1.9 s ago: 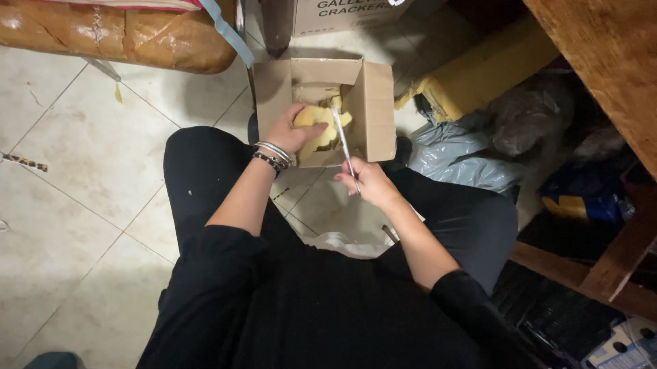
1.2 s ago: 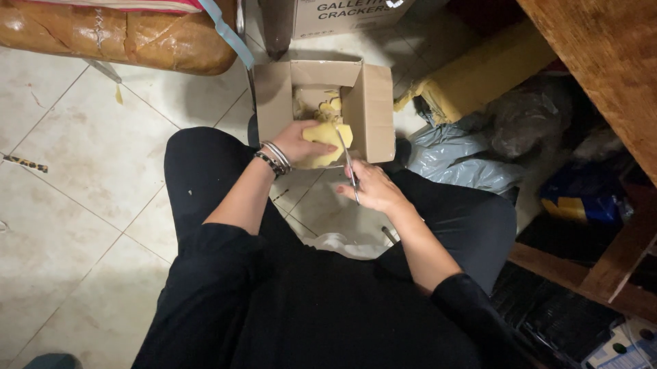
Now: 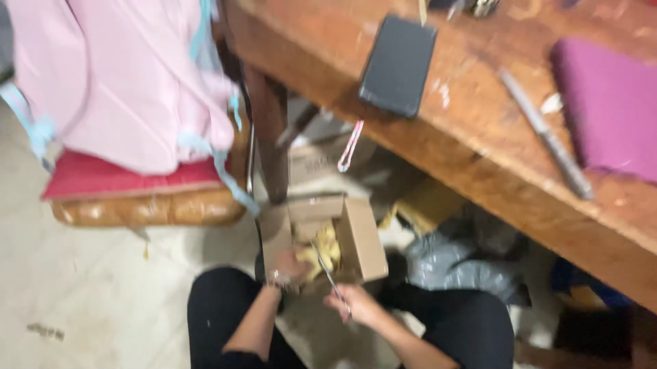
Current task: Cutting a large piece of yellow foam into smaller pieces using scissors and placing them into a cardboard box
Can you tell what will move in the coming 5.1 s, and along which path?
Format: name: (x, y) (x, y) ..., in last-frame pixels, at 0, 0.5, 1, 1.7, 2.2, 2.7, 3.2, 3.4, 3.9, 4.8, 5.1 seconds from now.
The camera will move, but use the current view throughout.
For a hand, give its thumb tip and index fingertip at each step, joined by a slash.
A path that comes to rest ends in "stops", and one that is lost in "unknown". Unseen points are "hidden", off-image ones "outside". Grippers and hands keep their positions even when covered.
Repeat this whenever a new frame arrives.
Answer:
metal scissors: (331, 281) (342, 267) (333, 272) stops
large yellow foam piece: (311, 261) (311, 245) (315, 255) (317, 266) (305, 259) (315, 261) (311, 259) (309, 259) (312, 266) (312, 264) (306, 260)
left hand: (310, 264)/(306, 249) (324, 232)/(304, 235) (322, 256)/(313, 244) (324, 268)/(319, 257) (317, 254)/(308, 248) (323, 261)/(315, 247) (322, 258)/(315, 247) (321, 257)/(314, 249) (323, 269)/(315, 255) (313, 272)/(314, 261) (304, 265)/(308, 252)
right hand: (325, 299)/(333, 306) (339, 292)/(342, 289) (324, 293)/(332, 289) (327, 297)/(332, 294) (327, 292)/(332, 294) (326, 297)/(340, 290) (323, 290)/(334, 292) (324, 291)/(333, 295) (325, 292)/(334, 293) (328, 296)/(344, 291) (327, 296)/(338, 296)

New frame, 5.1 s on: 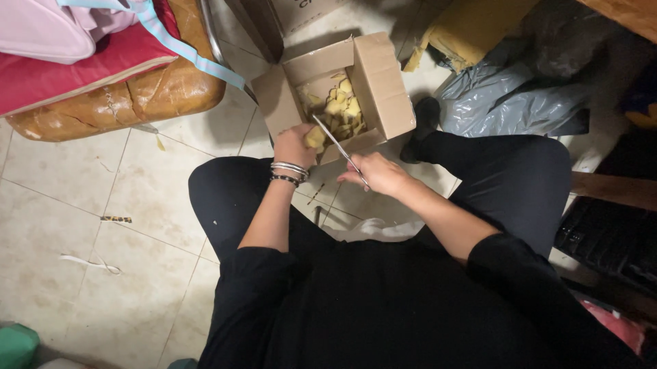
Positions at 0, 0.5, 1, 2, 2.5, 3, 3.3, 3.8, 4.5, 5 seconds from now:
large yellow foam piece: (314, 137) (324, 150) (317, 146) (316, 138) (325, 155) (319, 145) (317, 141) (329, 150) (330, 139) (333, 148)
left hand: (313, 144)/(316, 128) (326, 150)/(324, 133) (325, 145)/(321, 131) (326, 134)/(317, 119) (334, 145)/(328, 129) (331, 140)/(325, 129) (330, 135)/(322, 118) (337, 149)/(332, 135) (330, 131)/(328, 114) (343, 151)/(338, 137)
right hand: (341, 178)/(355, 175) (348, 196)/(364, 170) (340, 181)/(355, 176) (343, 174)/(357, 168) (348, 189)/(360, 177) (343, 175)/(357, 171) (347, 174)/(357, 172) (348, 195)/(356, 172) (339, 176)/(356, 171) (348, 185)/(355, 172)

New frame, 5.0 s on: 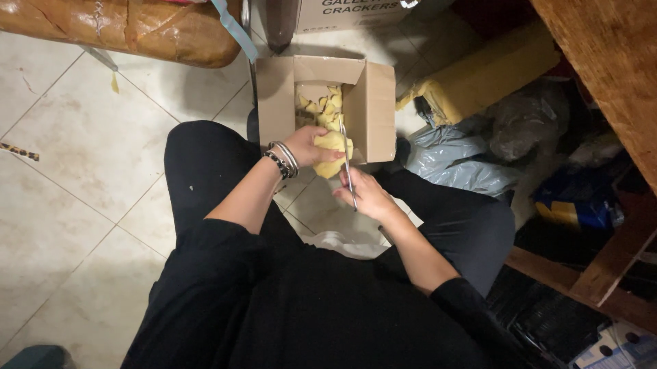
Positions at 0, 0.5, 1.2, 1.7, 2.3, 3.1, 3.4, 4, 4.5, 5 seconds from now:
metal scissors: (348, 168) (349, 164) (343, 162) (374, 141) (390, 128) (346, 155) (343, 153) (352, 163) (344, 158) (341, 161)
large yellow foam piece: (332, 153) (330, 145) (327, 148) (333, 133) (351, 137) (329, 128) (327, 129) (329, 135) (328, 136) (321, 138)
left hand: (342, 158)/(338, 143) (342, 146)/(337, 136) (338, 149)/(332, 137) (345, 141)/(334, 104) (352, 144)/(351, 113) (341, 129)/(334, 112) (336, 128)/(326, 110) (336, 137)/(329, 113) (337, 137)/(331, 122) (332, 131)/(325, 122)
right hand: (335, 192)/(343, 182) (336, 188)/(340, 187) (331, 184)/(340, 186) (350, 161)/(359, 148) (361, 148)/(369, 137) (329, 174)/(344, 175) (328, 177)/(339, 179) (336, 190)/(352, 177) (331, 179)/(346, 178) (330, 182)/(340, 186)

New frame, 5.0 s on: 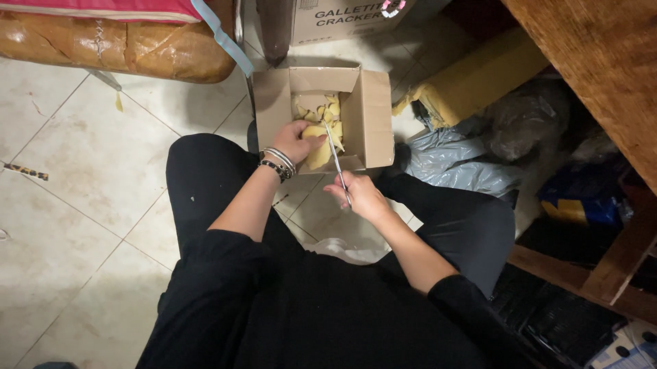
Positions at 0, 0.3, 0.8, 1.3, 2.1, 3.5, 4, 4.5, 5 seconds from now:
metal scissors: (338, 167) (339, 160) (346, 170) (340, 164) (346, 178) (344, 169) (338, 166) (337, 165) (344, 169)
large yellow foam piece: (318, 146) (318, 142) (328, 151) (324, 145) (324, 161) (317, 135) (322, 145) (318, 144) (318, 134)
left hand: (328, 139)/(321, 130) (324, 136)/(320, 120) (333, 148)/(329, 141) (330, 142)/(325, 137) (330, 165)/(324, 158) (319, 130)/(310, 125) (331, 141)/(324, 137) (331, 142)/(321, 133) (331, 153)/(316, 120)
right hand: (328, 189)/(338, 192) (330, 186)/(338, 190) (331, 196)/(345, 183) (328, 185)/(338, 187) (332, 206)/(350, 187) (332, 191)/(341, 187) stops

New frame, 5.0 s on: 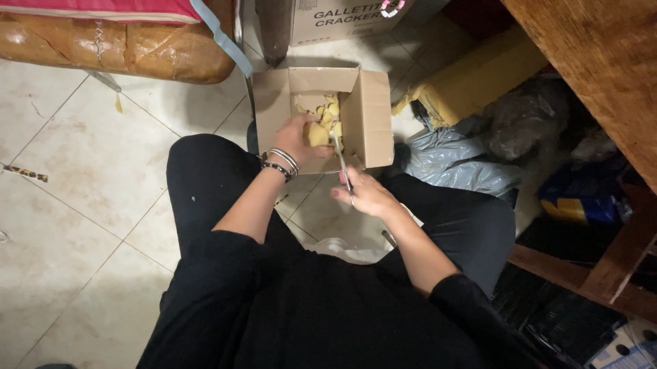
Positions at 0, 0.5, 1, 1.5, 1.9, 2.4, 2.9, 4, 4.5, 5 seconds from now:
large yellow foam piece: (317, 134) (332, 141) (326, 146) (320, 145) (320, 141) (316, 139) (313, 132) (318, 142) (325, 134) (329, 143)
left hand: (331, 153)/(316, 121) (337, 137)/(336, 118) (331, 150)/(326, 138) (324, 147)/(319, 133) (328, 152)/(316, 124) (318, 148)/(309, 121) (319, 140)/(306, 112) (323, 152)/(320, 132) (323, 137)/(324, 114) (332, 149)/(327, 131)

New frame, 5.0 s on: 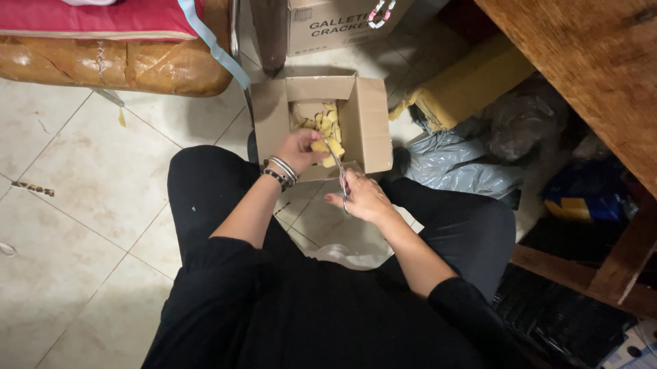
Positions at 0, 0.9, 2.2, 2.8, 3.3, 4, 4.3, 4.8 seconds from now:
left hand: (330, 155)/(324, 139) (326, 166)/(326, 154) (326, 153)/(320, 135) (328, 150)/(320, 134) (327, 150)/(319, 142) stops

